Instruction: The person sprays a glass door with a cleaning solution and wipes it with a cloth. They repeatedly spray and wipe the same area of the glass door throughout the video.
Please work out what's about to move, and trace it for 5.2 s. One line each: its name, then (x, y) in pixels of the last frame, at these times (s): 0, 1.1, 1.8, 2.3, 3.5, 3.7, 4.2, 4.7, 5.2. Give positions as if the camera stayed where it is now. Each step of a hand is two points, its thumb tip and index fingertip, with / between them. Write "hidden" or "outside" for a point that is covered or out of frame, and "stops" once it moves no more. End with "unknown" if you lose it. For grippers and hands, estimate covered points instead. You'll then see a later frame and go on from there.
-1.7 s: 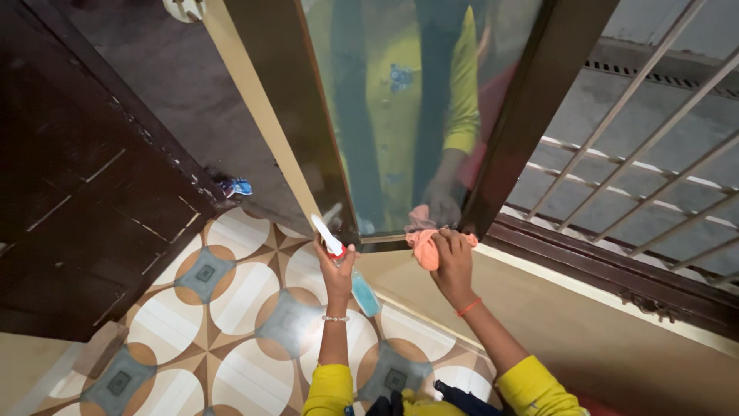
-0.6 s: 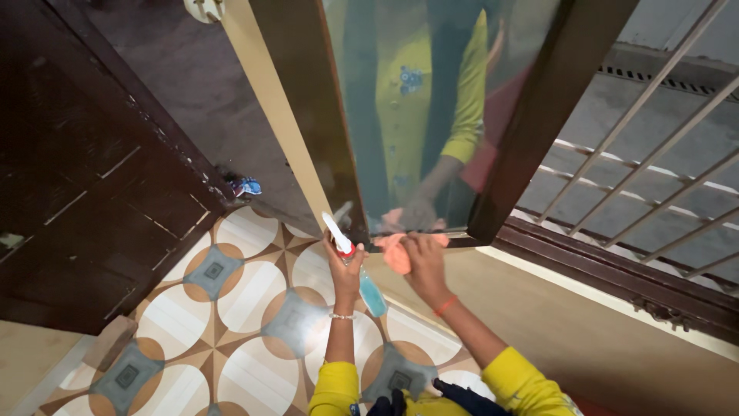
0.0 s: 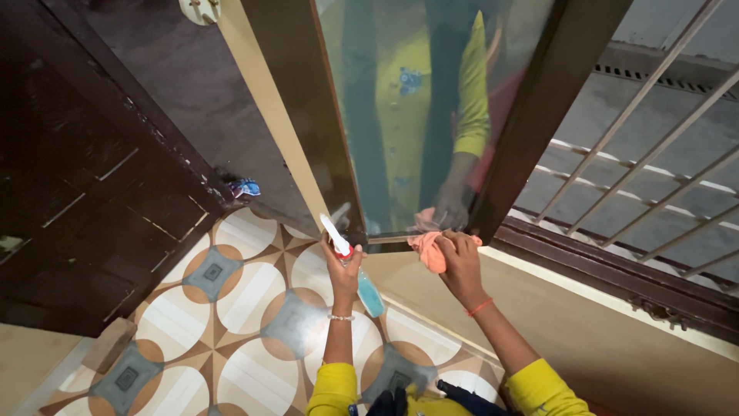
orange cloth: (441, 248) (424, 251) (456, 250) (388, 255) (439, 246) (439, 245) (389, 254) (446, 248) (396, 253)
right hand: (438, 259)/(438, 238) (419, 261)/(420, 239) (454, 259)/(452, 240) (391, 264)/(382, 246) (437, 256)/(435, 238) (434, 258)/(438, 236) (390, 262)/(384, 245) (439, 262)/(442, 240) (398, 264)/(390, 243)

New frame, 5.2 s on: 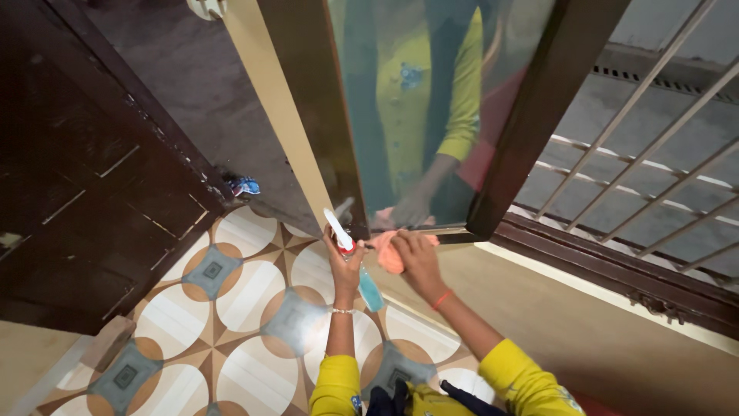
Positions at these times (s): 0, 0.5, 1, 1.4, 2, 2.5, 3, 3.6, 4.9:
orange cloth: (400, 248) (423, 246) (417, 244) (440, 244) (427, 243) (414, 246) (437, 245) (391, 249) (433, 243)
right hand: (401, 260)/(394, 238) (421, 257)/(421, 236) (418, 256)/(416, 236) (437, 255)/(437, 236) (429, 254)/(425, 235) (415, 258)/(413, 237) (434, 257)/(435, 236) (396, 258)/(391, 238) (430, 254)/(431, 232)

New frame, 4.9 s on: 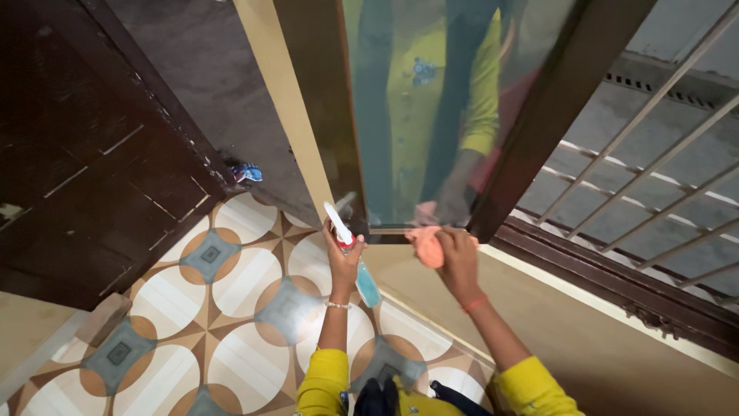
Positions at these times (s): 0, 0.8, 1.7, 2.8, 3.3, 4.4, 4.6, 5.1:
orange cloth: (438, 243) (410, 240) (411, 243) (442, 238) (383, 245) (392, 239) (428, 239) (406, 237)
left hand: (361, 236)/(334, 215) (359, 235)/(332, 213) (360, 234)/(332, 213) (357, 232)/(330, 213) (358, 236)/(328, 215) (366, 228)/(337, 206) (358, 223)/(325, 201) (364, 231)/(338, 211)
right hand: (433, 254)/(437, 232) (413, 254)/(409, 230) (417, 256)/(412, 234) (443, 243)/(441, 228) (378, 256)/(373, 237) (390, 250)/(383, 233) (427, 249)/(425, 232) (408, 246)/(403, 228)

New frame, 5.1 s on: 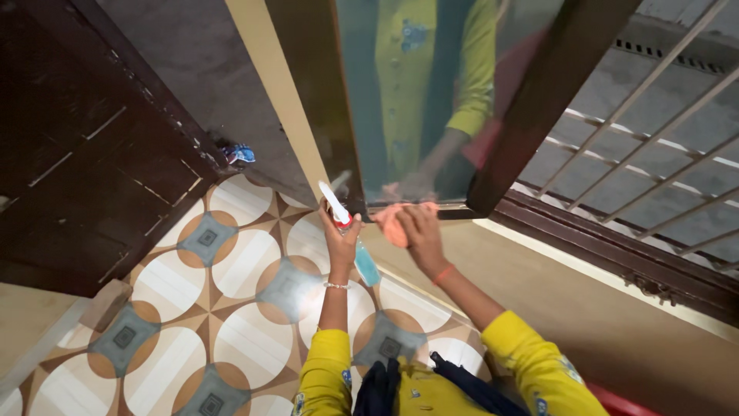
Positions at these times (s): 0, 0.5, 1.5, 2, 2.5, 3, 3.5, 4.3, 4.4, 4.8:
orange cloth: (402, 221) (431, 216) (454, 201) (464, 169) (472, 130) (437, 185) (467, 39) (464, 80) (450, 40) (385, 180)
right hand: (405, 229)/(399, 212) (429, 225)/(429, 206) (446, 203)/(462, 192) (440, 189)/(460, 164) (445, 157)/(469, 126) (416, 188)/(422, 184) (429, 53)/(449, 34) (429, 90)/(446, 80) (416, 56)/(425, 42) (381, 197)/(370, 186)

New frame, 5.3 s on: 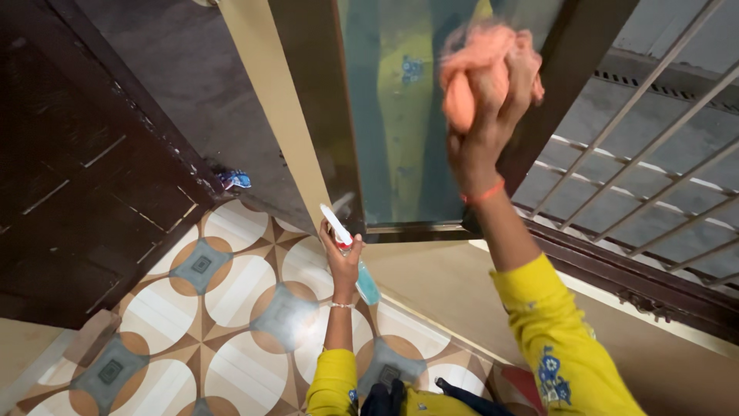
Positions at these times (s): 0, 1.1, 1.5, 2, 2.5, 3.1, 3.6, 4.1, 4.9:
orange cloth: (487, 72) (410, 66) (435, 207) (406, 125) (452, 183) (420, 217) (426, 124) (445, 201) (423, 203)
right hand: (464, 100)/(478, 71) (388, 102)/(387, 67) (416, 213)/(421, 199) (391, 150)/(389, 127) (438, 190)/(444, 179) (415, 227)/(402, 212) (406, 149)/(408, 122) (431, 219)/(432, 200) (412, 218)/(410, 199)

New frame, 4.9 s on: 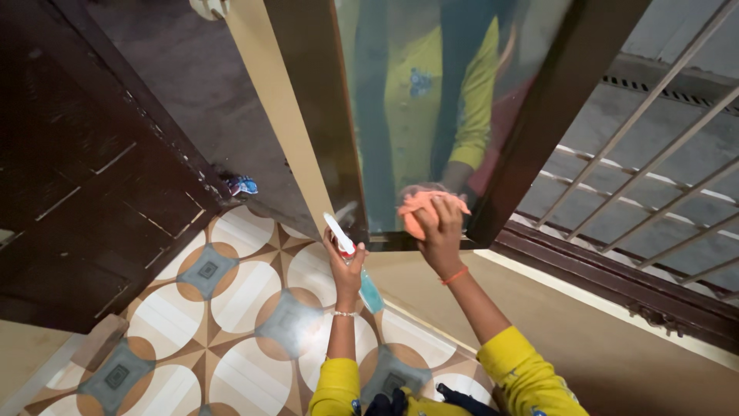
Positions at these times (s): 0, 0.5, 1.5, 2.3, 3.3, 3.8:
spray bottle of blue cleaner with white trigger: (353, 262) (351, 256) (354, 223) (356, 224) (353, 230) (353, 230)
orange cloth: (431, 210) (465, 116) (459, 51) (412, 8) (378, 143) (479, 51)
left hand: (361, 245)/(333, 225) (367, 239)/(321, 220) (379, 215)/(331, 178) (377, 210)/(324, 182) (373, 217)/(319, 192) (373, 217)/(320, 191)
right hand: (419, 226)/(418, 207) (447, 139)/(453, 106) (427, 79)/(447, 42) (397, 68)/(389, 8) (377, 172)/(359, 142) (444, 101)/(462, 53)

